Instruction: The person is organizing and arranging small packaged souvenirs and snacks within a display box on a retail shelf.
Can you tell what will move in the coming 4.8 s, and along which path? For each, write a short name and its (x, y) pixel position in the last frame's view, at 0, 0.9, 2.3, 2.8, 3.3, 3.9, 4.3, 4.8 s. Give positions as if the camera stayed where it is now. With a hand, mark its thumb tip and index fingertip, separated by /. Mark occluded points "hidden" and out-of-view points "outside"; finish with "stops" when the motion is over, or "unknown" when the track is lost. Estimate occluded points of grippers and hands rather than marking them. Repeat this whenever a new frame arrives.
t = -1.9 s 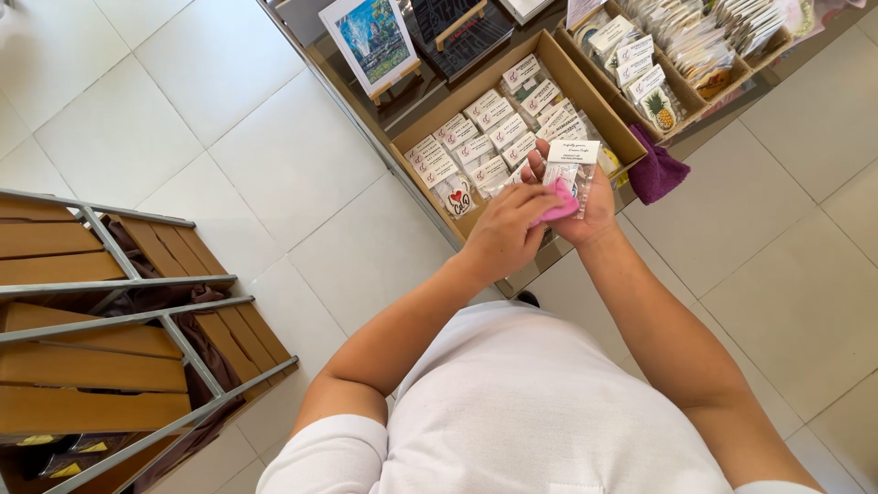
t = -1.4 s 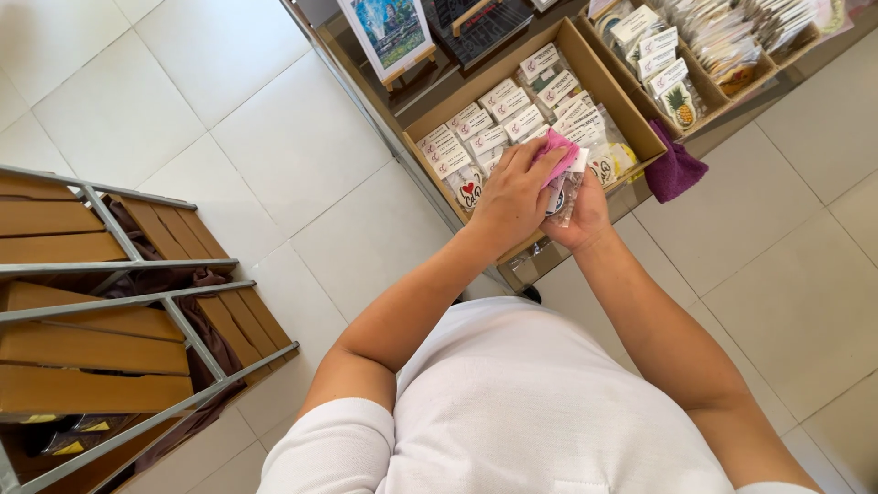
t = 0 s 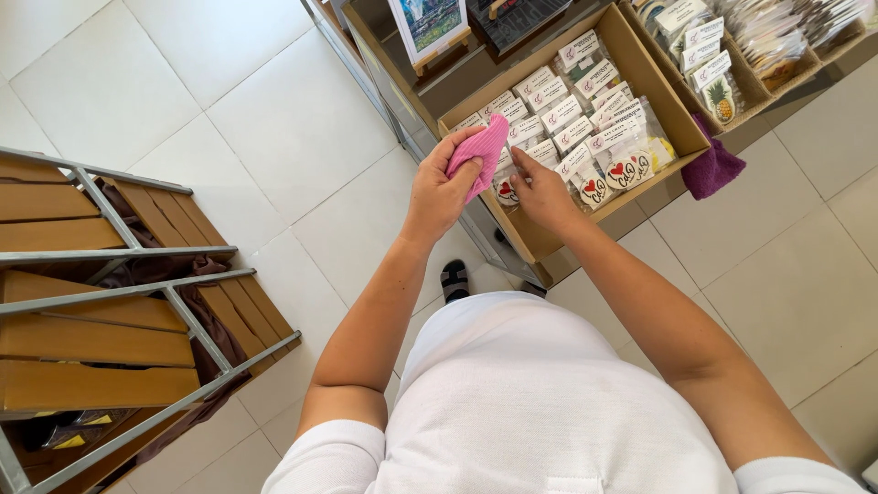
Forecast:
pink cleaning cloth: (480, 151) (555, 200) (570, 136) (621, 147) (618, 179) (627, 182) (676, 189) (664, 178)
white heart souvenir packet: (535, 178) hidden (570, 191) hidden hidden hidden hidden hidden
white heart souvenir packet: (587, 181) (589, 187) (596, 171) (595, 184) (608, 158) (646, 157) (652, 196) (649, 187)
left hand: (478, 159)/(483, 133) (566, 177)/(546, 162) (580, 148)/(575, 111) (595, 178)/(620, 143) (593, 209)/(618, 188) (602, 206)/(638, 170) (640, 212)/(679, 201) (635, 202)/(664, 171)
right hand: (512, 176)/(514, 149) (611, 164)/(611, 149) (616, 156)/(599, 152) (614, 163)/(598, 156) (627, 158)/(608, 153) (681, 142)/(637, 132) (677, 150)/(626, 140) (670, 149)/(628, 138)

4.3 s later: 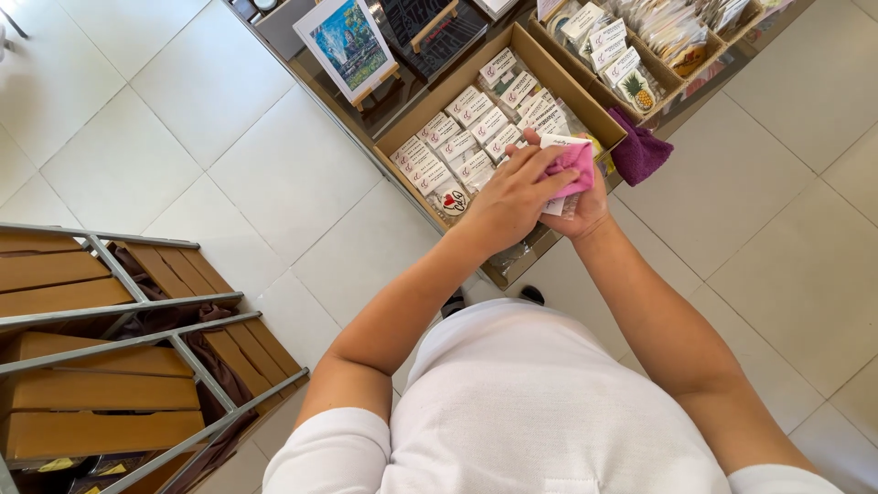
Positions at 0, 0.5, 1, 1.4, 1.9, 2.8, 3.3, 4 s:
pink cleaning cloth: (571, 167) (560, 159) (488, 177) (399, 131) (404, 124) (404, 128) (423, 129) (427, 129)
white heart souvenir packet: (562, 178) (562, 172) (524, 155) (457, 189) (461, 182) hidden hidden hidden
left hand: (546, 194)/(575, 178) (540, 185)/(558, 152) (482, 186)/(486, 157) (393, 134)/(394, 113) (399, 128)/(401, 106) (398, 132)/(400, 109) (418, 131)/(421, 108) (420, 134)/(420, 109)
right hand: (578, 133)/(528, 131) (575, 134)/(534, 129) (542, 124)/(511, 129) (459, 177)/(462, 169) (468, 180)/(471, 158) (457, 165)/(453, 151) (463, 160)/(463, 142) (440, 185)/(428, 172)

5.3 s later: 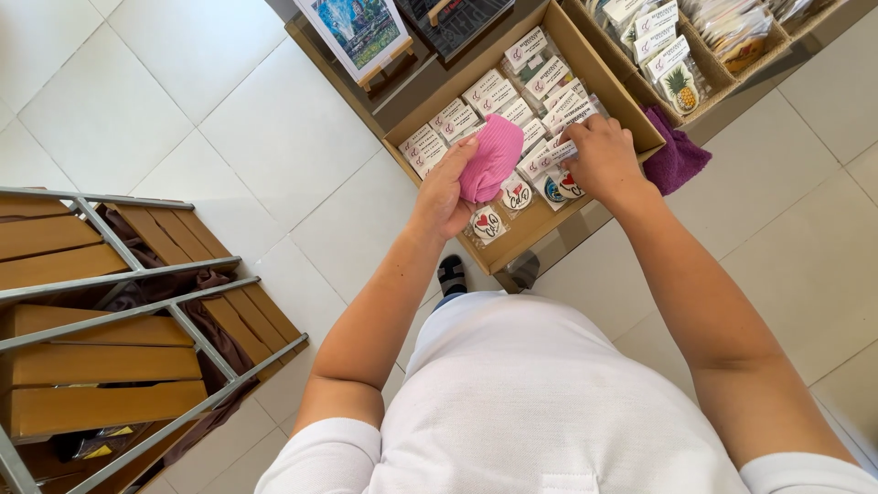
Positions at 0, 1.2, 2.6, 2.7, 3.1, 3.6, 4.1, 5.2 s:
pink cleaning cloth: (491, 158) (541, 140) (550, 187) (544, 158) (565, 167) (512, 186) (453, 150) (466, 149)
blue round souvenir packet: (550, 180) (536, 179) (576, 169) (571, 173) (570, 186) (544, 173) (549, 189) (549, 189)
left hand: (468, 141)/(485, 136) (522, 173)/(547, 144) (533, 202)/(563, 171) (530, 183)/(549, 142) (545, 198)/(578, 169) (500, 199)/(519, 167) (443, 158)/(452, 130) (459, 155)/(468, 124)
right hand: (564, 167)/(562, 142) (541, 162)/(532, 149) (599, 124)/(544, 126) (595, 127)/(546, 128) (586, 131)/(531, 133) (573, 125)/(540, 134) (490, 184)/(488, 175) (538, 162)/(537, 150)

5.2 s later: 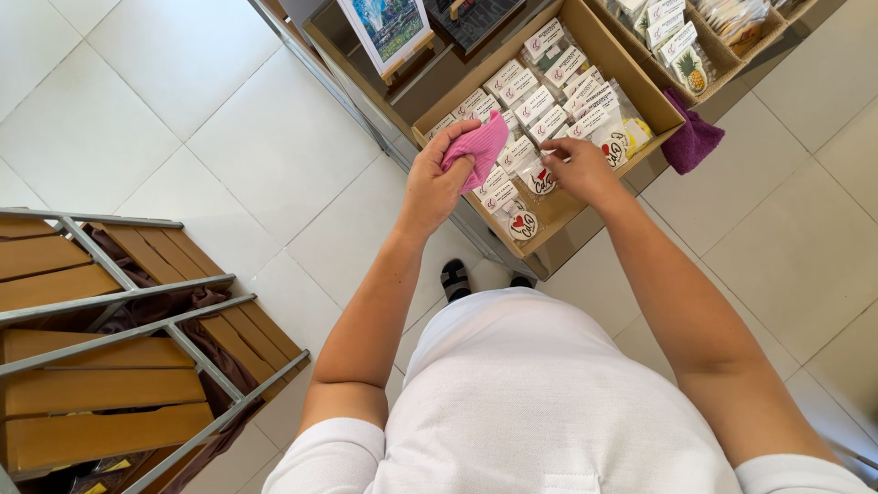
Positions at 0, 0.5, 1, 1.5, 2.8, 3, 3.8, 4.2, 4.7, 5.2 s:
pink cleaning cloth: (477, 150) (489, 150) (487, 155) (497, 153) (509, 174) (485, 174) (453, 170) (461, 166) (470, 148) (471, 136)
white heart souvenir packet: (532, 170) (532, 170) (552, 176) (546, 169) (534, 148) (542, 145) (606, 114) (576, 157) (533, 120) (530, 106)
left hand: (470, 156)/(479, 125) (480, 157)/(480, 116) (480, 160)/(483, 129) (490, 159)/(496, 128) (497, 199)/(509, 167) (482, 187)/(482, 157) (445, 180)/(444, 151) (454, 174)/(454, 144) (468, 158)/(463, 129) (470, 145)/(457, 120)
right hand: (545, 160)/(543, 149) (534, 160)/(527, 140) (553, 159)/(548, 147) (555, 163)/(558, 156) (557, 122)/(548, 125) (567, 114)/(559, 117) (633, 114)/(627, 97) (593, 141)/(595, 129) (538, 98)/(534, 73) (531, 82)/(522, 55)

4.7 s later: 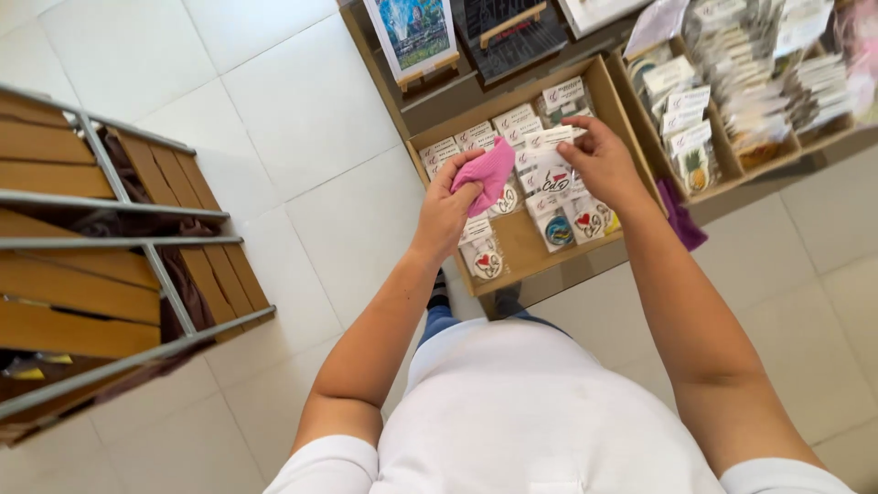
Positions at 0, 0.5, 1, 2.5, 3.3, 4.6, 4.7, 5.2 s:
pink cleaning cloth: (484, 174) (488, 163) (480, 160) (495, 161) (467, 156) (506, 147) (496, 145) (477, 151)
white heart souvenir packet: (502, 193) (502, 193) (508, 186) (560, 152) (577, 139) hidden hidden hidden
white heart souvenir packet: (551, 163) (552, 148) (559, 140) hidden hidden hidden hidden hidden
white heart souvenir packet: hidden hidden hidden (515, 172) (517, 173) (587, 137) (590, 137) (581, 131)
left hand: (479, 184)/(482, 154) (485, 171)/(480, 144) (476, 169)/(470, 142) (490, 170)/(491, 142) (463, 165)/(461, 138) (500, 156)/(502, 128) (491, 154)/(491, 126) (474, 161)/(471, 133)
right hand: (561, 145)/(564, 120) (559, 126)/(558, 99) (519, 167)/(507, 150) (568, 136)/(562, 110) (516, 161)/(510, 137) (582, 121)/(591, 104) (581, 113)/(590, 95) (523, 135)/(524, 119)

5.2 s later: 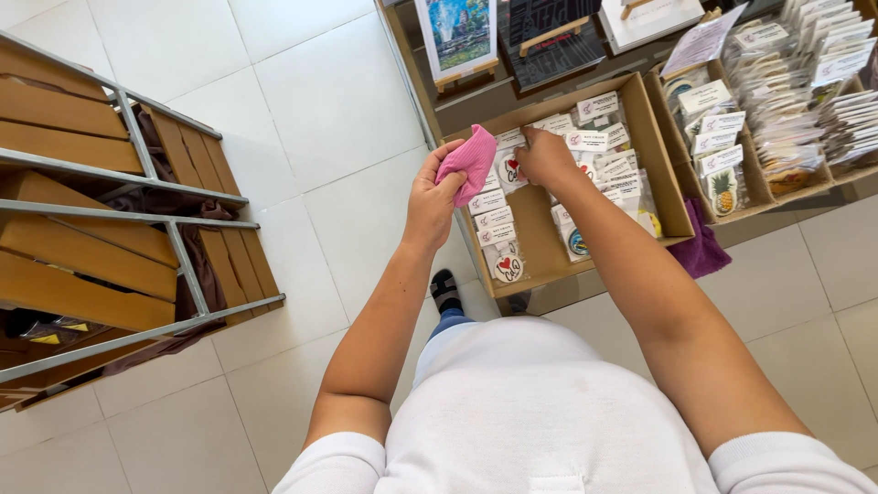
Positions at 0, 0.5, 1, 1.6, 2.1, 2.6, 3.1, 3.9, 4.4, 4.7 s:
pink cleaning cloth: (468, 162) (445, 168) (448, 173) (472, 164) (495, 158) (498, 131) (504, 140) (505, 235) (526, 239) (551, 239)
white heart souvenir packet: (512, 163) (508, 161) (510, 168) (580, 140) (564, 151) (552, 151) stops
left hand: (463, 172)/(463, 144) (440, 175)/(443, 149) (441, 180)/(447, 154) (465, 172)/(470, 143) (492, 162)/(484, 135) (493, 142)/(494, 117) (506, 140)/(498, 144) (504, 235)/(508, 224) (521, 232)/(534, 230) (544, 235)/(561, 226)
right hand: (518, 150)/(521, 135) (513, 139)/(520, 139) (522, 153)/(532, 157) (600, 126)/(609, 125) (581, 137)/(595, 117) (563, 151)/(566, 129) (543, 184)/(537, 166) (535, 185)/(531, 169) (583, 200)/(576, 188) (650, 212)/(644, 202)

